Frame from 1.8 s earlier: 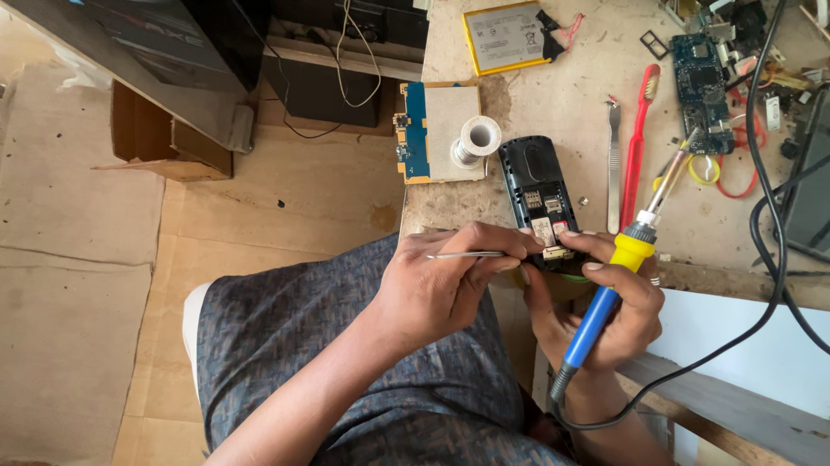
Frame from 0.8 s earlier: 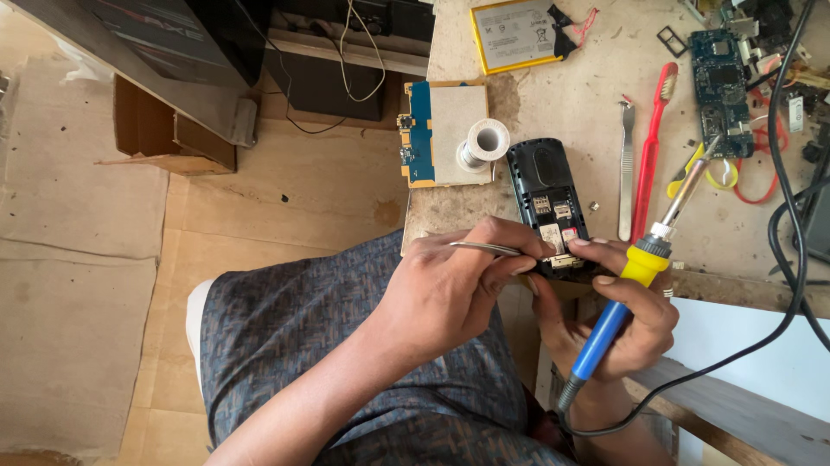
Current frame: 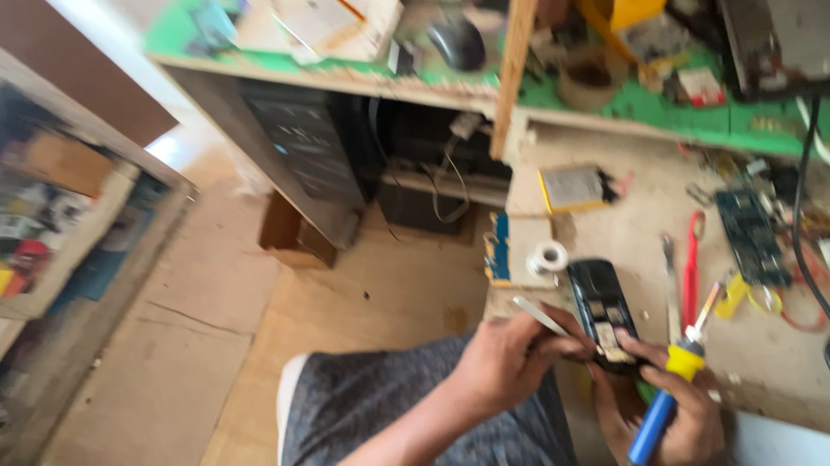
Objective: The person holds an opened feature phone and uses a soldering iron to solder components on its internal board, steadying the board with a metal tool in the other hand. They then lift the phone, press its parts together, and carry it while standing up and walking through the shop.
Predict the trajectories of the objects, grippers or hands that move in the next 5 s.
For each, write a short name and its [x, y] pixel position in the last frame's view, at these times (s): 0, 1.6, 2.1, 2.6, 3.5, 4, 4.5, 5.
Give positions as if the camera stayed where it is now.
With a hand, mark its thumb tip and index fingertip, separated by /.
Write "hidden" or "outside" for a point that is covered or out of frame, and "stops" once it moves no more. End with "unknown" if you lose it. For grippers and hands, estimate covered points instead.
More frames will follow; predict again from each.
blue and yellow soldering iron: [682, 365] hidden hidden hidden [781, 437] [785, 432] [771, 427] [762, 435]
thin metal tweezers: [545, 318] [517, 343] [530, 344] [544, 335] [541, 324] [542, 315] [544, 320] [544, 322]
opened black feature phone: [603, 312] [568, 346] [579, 348] [584, 325] [597, 302] stops
left hand: [578, 344]/[575, 333] [548, 385]/[548, 369] [555, 383]/[562, 377] [569, 362]/[572, 361] [582, 342]/[581, 332] stops

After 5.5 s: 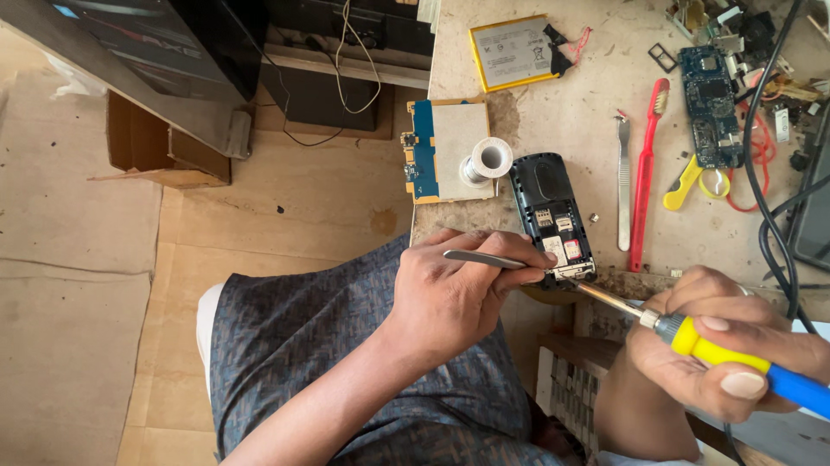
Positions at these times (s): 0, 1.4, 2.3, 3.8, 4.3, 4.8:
blue and yellow soldering iron: [698, 343] [680, 339] [676, 342] stops
left hand: [541, 273]/[530, 260] [526, 271]/[525, 265] [526, 268]/[527, 266] [517, 272]/[524, 274] stops
right hand: [752, 375]/[734, 328] [730, 367]/[716, 321] [725, 383]/[715, 331] [730, 384]/[723, 336] [729, 387]/[717, 338] [728, 400]/[713, 340]

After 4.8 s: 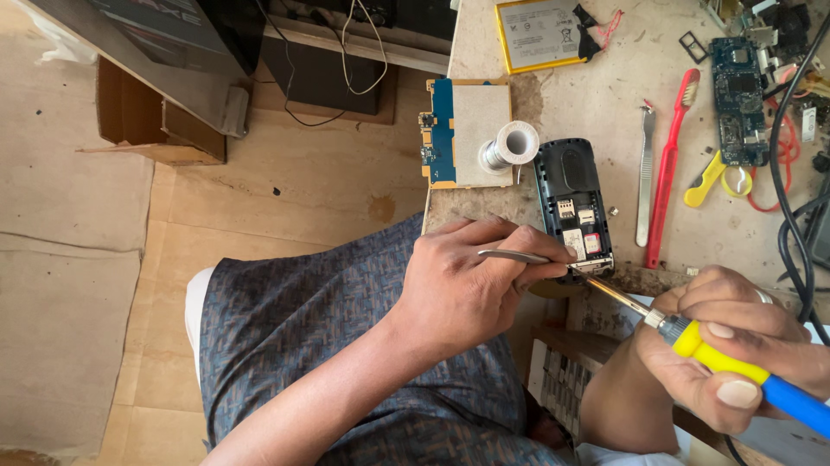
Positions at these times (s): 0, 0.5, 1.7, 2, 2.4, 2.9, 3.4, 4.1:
right hand: [753, 402]/[736, 340] [752, 415]/[740, 347] [754, 405]/[735, 338] [751, 410]/[733, 339] [727, 408]/[724, 343] [741, 425]/[726, 348] [734, 408]/[728, 343] [734, 411]/[729, 349]

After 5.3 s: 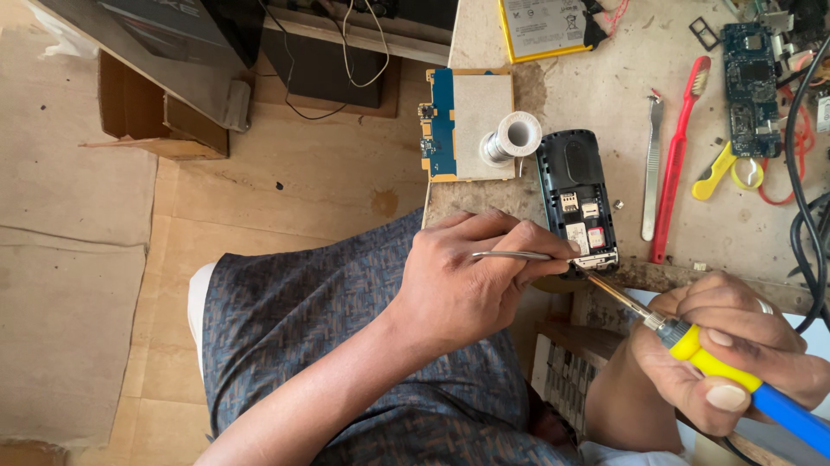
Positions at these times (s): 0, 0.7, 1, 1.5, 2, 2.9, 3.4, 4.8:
right hand: [742, 403]/[732, 345] [741, 409]/[734, 346] [749, 423]/[737, 345] [735, 413]/[733, 348] stops

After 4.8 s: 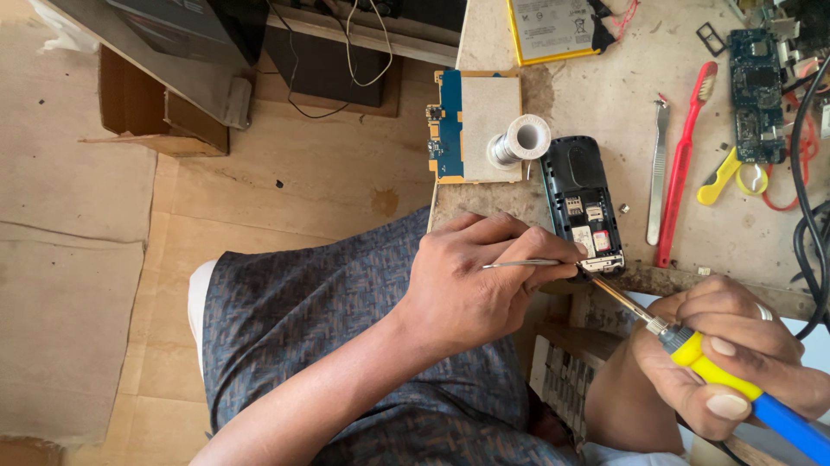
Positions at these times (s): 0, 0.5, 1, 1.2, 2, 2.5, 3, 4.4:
blue and yellow soldering iron: [698, 356] [755, 370] [761, 368] [764, 367] [767, 372] stops
thin metal tweezers: [525, 263] [525, 263] [522, 262] [521, 262] [515, 264] [502, 270] [441, 339] [513, 343]
left hand: [539, 274]/[566, 258] [533, 276]/[566, 255] [548, 272]/[565, 259] [555, 269]/[567, 257] [571, 263]/[580, 249] [572, 269]/[577, 253] [519, 313]/[506, 308] [578, 314]/[576, 295]
right hand: [742, 414]/[736, 354] [797, 427]/[774, 362] [813, 425]/[779, 358] [810, 416]/[789, 354] [816, 429]/[797, 359] [817, 426]/[785, 362] [816, 424]/[796, 358] [823, 429]/[788, 359]

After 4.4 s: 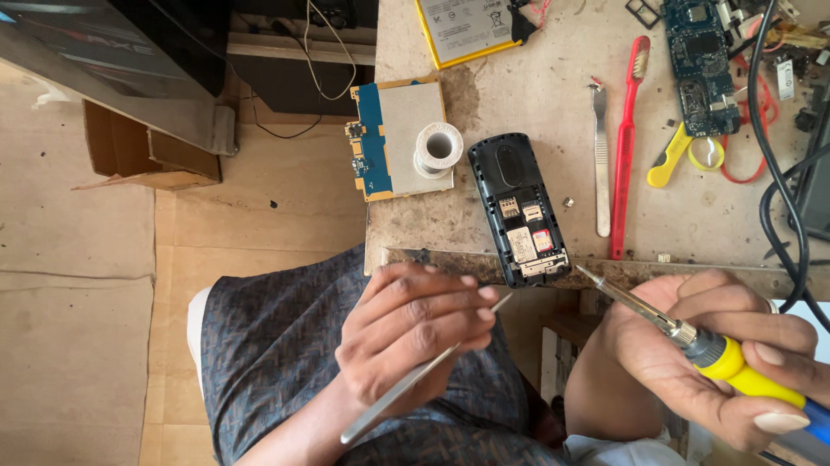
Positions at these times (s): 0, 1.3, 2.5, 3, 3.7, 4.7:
blue and yellow soldering iron: [731, 365] [730, 365] [721, 364] [715, 363] [662, 363] [655, 364]
thin metal tweezers: [425, 369] [395, 373] [450, 287] [478, 287] [482, 304] [489, 303]
left hand: [496, 330]/[486, 312] [479, 341]/[468, 325] [508, 288]/[500, 271] [500, 293]/[506, 280] stops
right hand: [788, 424]/[753, 348] [782, 425]/[757, 351] [772, 417]/[753, 348] [765, 425]/[743, 350] [712, 424]/[690, 349] [698, 429]/[681, 353]

